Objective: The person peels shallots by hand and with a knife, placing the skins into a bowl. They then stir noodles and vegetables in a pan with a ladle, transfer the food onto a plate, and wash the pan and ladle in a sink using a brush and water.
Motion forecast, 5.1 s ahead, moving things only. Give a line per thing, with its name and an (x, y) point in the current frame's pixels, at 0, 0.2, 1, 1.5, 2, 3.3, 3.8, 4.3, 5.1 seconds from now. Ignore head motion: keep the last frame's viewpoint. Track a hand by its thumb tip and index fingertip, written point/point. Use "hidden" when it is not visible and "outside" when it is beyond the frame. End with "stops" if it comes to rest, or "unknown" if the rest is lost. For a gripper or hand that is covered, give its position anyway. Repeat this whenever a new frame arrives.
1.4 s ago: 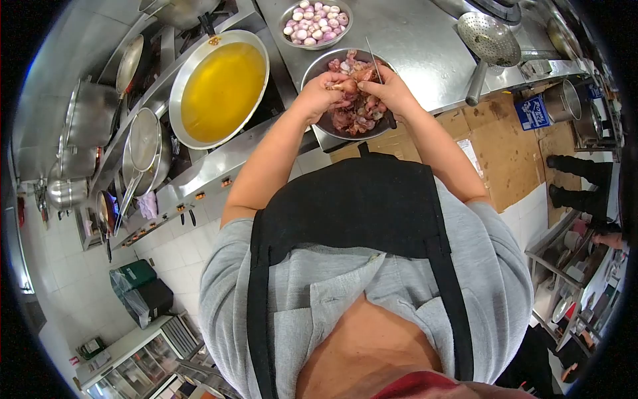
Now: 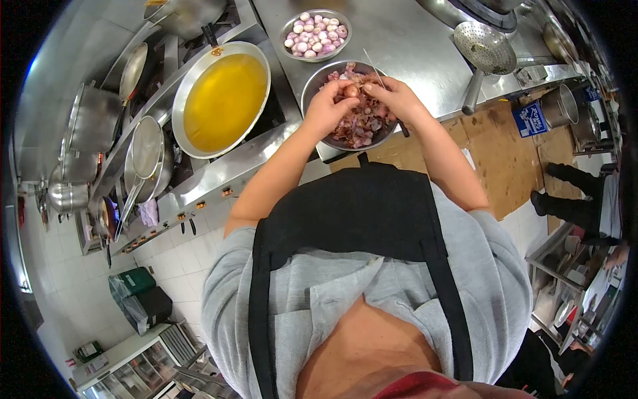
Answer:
black-handled paring knife: (387, 93) (380, 106) (363, 111) (367, 113) (364, 113) (358, 116) (368, 120) (375, 109) (374, 124)
small purple shallot: (351, 91) (341, 86) (343, 87) (344, 91) (338, 92) (336, 99) (341, 97) (335, 91) (341, 99)
left hand: (357, 98)/(354, 82) (341, 87)/(345, 75) (344, 90)/(347, 80) (338, 91)/(340, 79) (333, 93)/(338, 83) (333, 95)/(338, 91) (336, 93)/(344, 87) (330, 92)/(336, 83) (338, 98)/(345, 86)
right hand: (367, 84)/(366, 82) (364, 92)/(360, 80) (351, 99)/(346, 86) (353, 95)/(345, 89) (351, 93)/(345, 87) (347, 106)/(341, 97) (355, 102)/(347, 95) (367, 90)/(358, 88) (358, 109)/(345, 94)

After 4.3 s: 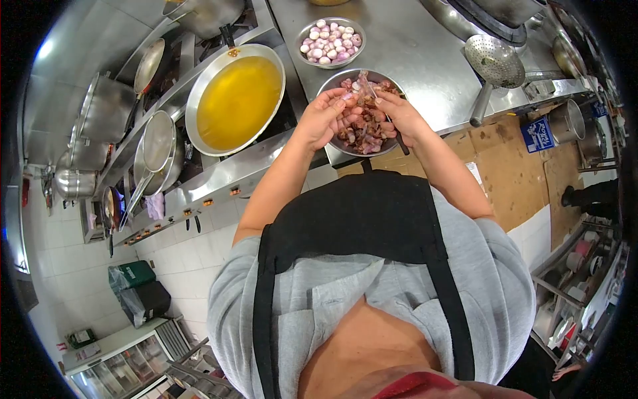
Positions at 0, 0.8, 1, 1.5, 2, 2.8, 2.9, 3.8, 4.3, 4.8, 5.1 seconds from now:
black-handled paring knife: (386, 117) (384, 131) (382, 133) (381, 123) (377, 128) (378, 128) (381, 124) (418, 129) (403, 114) (400, 116) (389, 123)
left hand: (343, 97)/(349, 89) (350, 104)/(358, 93) (351, 105)/(357, 94) (347, 101)/(352, 92) (348, 99)/(352, 91) (345, 98)/(349, 90) (344, 98)/(348, 90) (337, 35)/(327, 31) (366, 124)/(364, 118) (372, 101)/(375, 87) (367, 94)/(372, 85)
right hand: (378, 98)/(370, 96) (369, 115)/(357, 100) (367, 117)/(356, 103) (374, 108)/(365, 95) (366, 115)/(357, 100) (367, 111)/(355, 94) (370, 107)/(359, 89) (411, 106)/(400, 104) (394, 117)/(396, 114) (397, 103)/(390, 99) (381, 111)/(376, 91)

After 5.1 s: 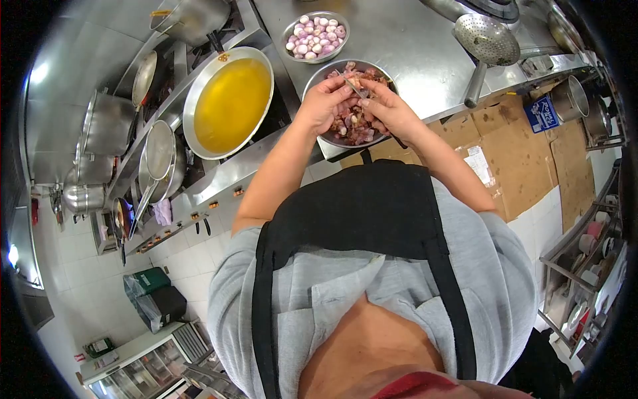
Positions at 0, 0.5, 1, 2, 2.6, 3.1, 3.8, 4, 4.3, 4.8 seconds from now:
black-handled paring knife: (375, 112) (364, 100) (374, 113) (367, 115) (368, 119) (365, 115) (373, 122) (372, 124) (372, 124) (376, 129)
small pale shallot: (353, 84) (350, 87) (350, 90) (345, 92) (344, 95) (340, 94) (343, 95) (344, 98) (342, 98) (345, 105)
left hand: (350, 84)/(355, 75) (349, 85)/(352, 77) (347, 87)/(352, 80) (340, 91)/(345, 85) (342, 94)/(345, 88) (340, 93)/(344, 84) (338, 94)/(343, 85) (342, 95)/(346, 86) (338, 97)/(345, 92) (340, 102)/(347, 102)
right hand: (364, 100)/(359, 81) (358, 96)/(355, 86) (362, 94)/(356, 90) (356, 104)/(351, 86) (354, 103)/(348, 95) (354, 96)/(347, 89) (361, 103)/(358, 86) (356, 109)/(353, 89) (359, 112)/(348, 96) (363, 115)/(350, 100)

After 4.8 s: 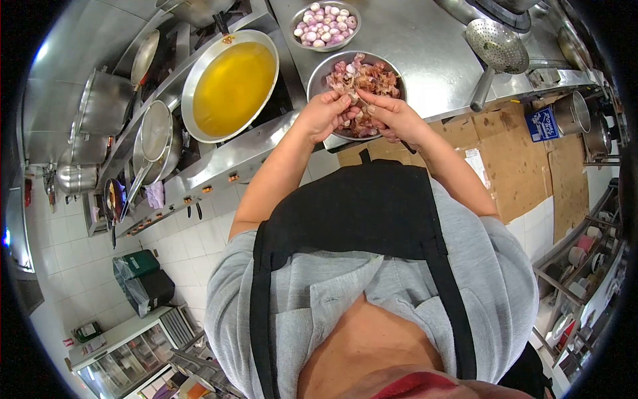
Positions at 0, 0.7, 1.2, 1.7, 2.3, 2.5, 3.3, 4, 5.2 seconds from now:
black-handled paring knife: (383, 123) (378, 120) (378, 115) (378, 112) (381, 116) (389, 108) (386, 118) (384, 119) (387, 111)
small pale shallot: (353, 97) (349, 94) (350, 96) (346, 91) (346, 91) (347, 92) (354, 94) (353, 95) (331, 47)
left hand: (347, 93)/(354, 93) (345, 92)/(353, 85) (346, 94)/(355, 90) (342, 90)/(346, 81) (347, 88)/(347, 80) (347, 87)/(350, 79) (352, 89)/(357, 81) (355, 94)/(354, 83) (322, 38)/(328, 39)
right hand: (370, 108)/(358, 91) (365, 104)/(354, 87) (370, 105)/(359, 89) (368, 100)/(357, 86) (366, 97)/(358, 80) (377, 91)/(370, 75) (377, 99)/(368, 83) (370, 102)/(358, 86) (384, 110)/(364, 92)

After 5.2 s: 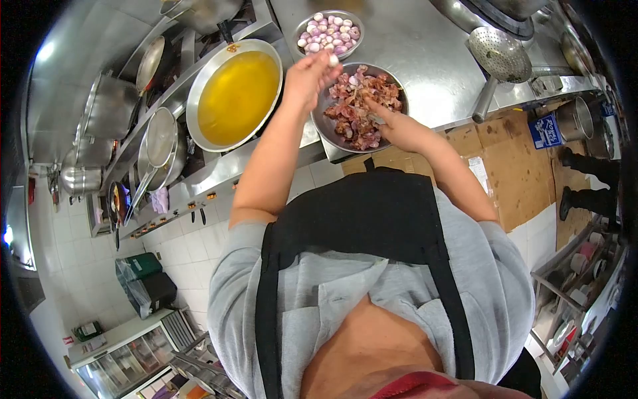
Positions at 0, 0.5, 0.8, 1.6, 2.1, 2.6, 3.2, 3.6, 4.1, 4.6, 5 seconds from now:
black-handled paring knife: (389, 124) (402, 122) (401, 118) (422, 132) (383, 110) (396, 111) (400, 118) (400, 113) (399, 110) (386, 106) (377, 108)
left hand: (324, 51)/(331, 51) (342, 32)/(341, 23) (356, 96)/(362, 86) (343, 110)/(345, 101) (352, 105)/(355, 91) (348, 118)/(344, 106) (371, 125)/(362, 102) (361, 114)/(363, 99) (363, 105)/(361, 99) (348, 89)/(357, 96) (357, 98)/(362, 98)
right hand: (386, 123)/(366, 104) (386, 106)/(376, 92) (385, 107)/(372, 97) (413, 124)/(401, 111) (365, 95)/(365, 88) (383, 113)/(383, 100) (389, 117)/(387, 103) (388, 113)/(388, 103) (380, 98)/(377, 92) (368, 102)/(370, 89) (362, 110)/(361, 93)

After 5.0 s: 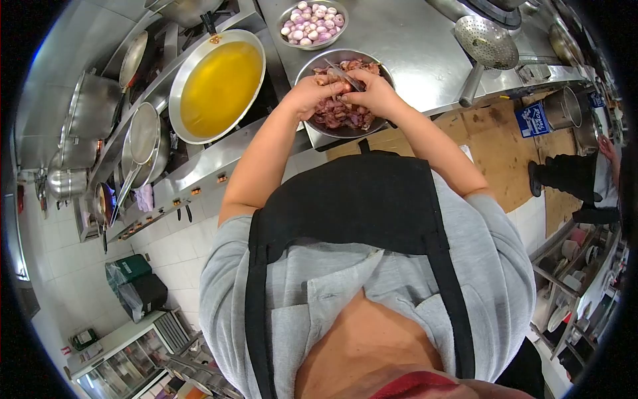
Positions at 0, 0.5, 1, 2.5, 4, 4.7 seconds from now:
black-handled paring knife: (362, 92) (387, 82) (404, 88) (403, 90) (408, 97) (410, 100)
reddish unpeeled shallot: (346, 88) (369, 70) (387, 74) (386, 75) (388, 81) (386, 83)
left hand: (342, 82)/(346, 83) (332, 102)/(327, 91) (361, 105)/(372, 98) (348, 105)/(365, 84) (338, 97)/(341, 78) (349, 97)/(353, 66)
right hand: (347, 94)/(345, 77) (367, 79)/(365, 71) (386, 82)/(385, 77) (384, 83)/(384, 77) (388, 89)/(387, 84) (388, 92)/(384, 78)

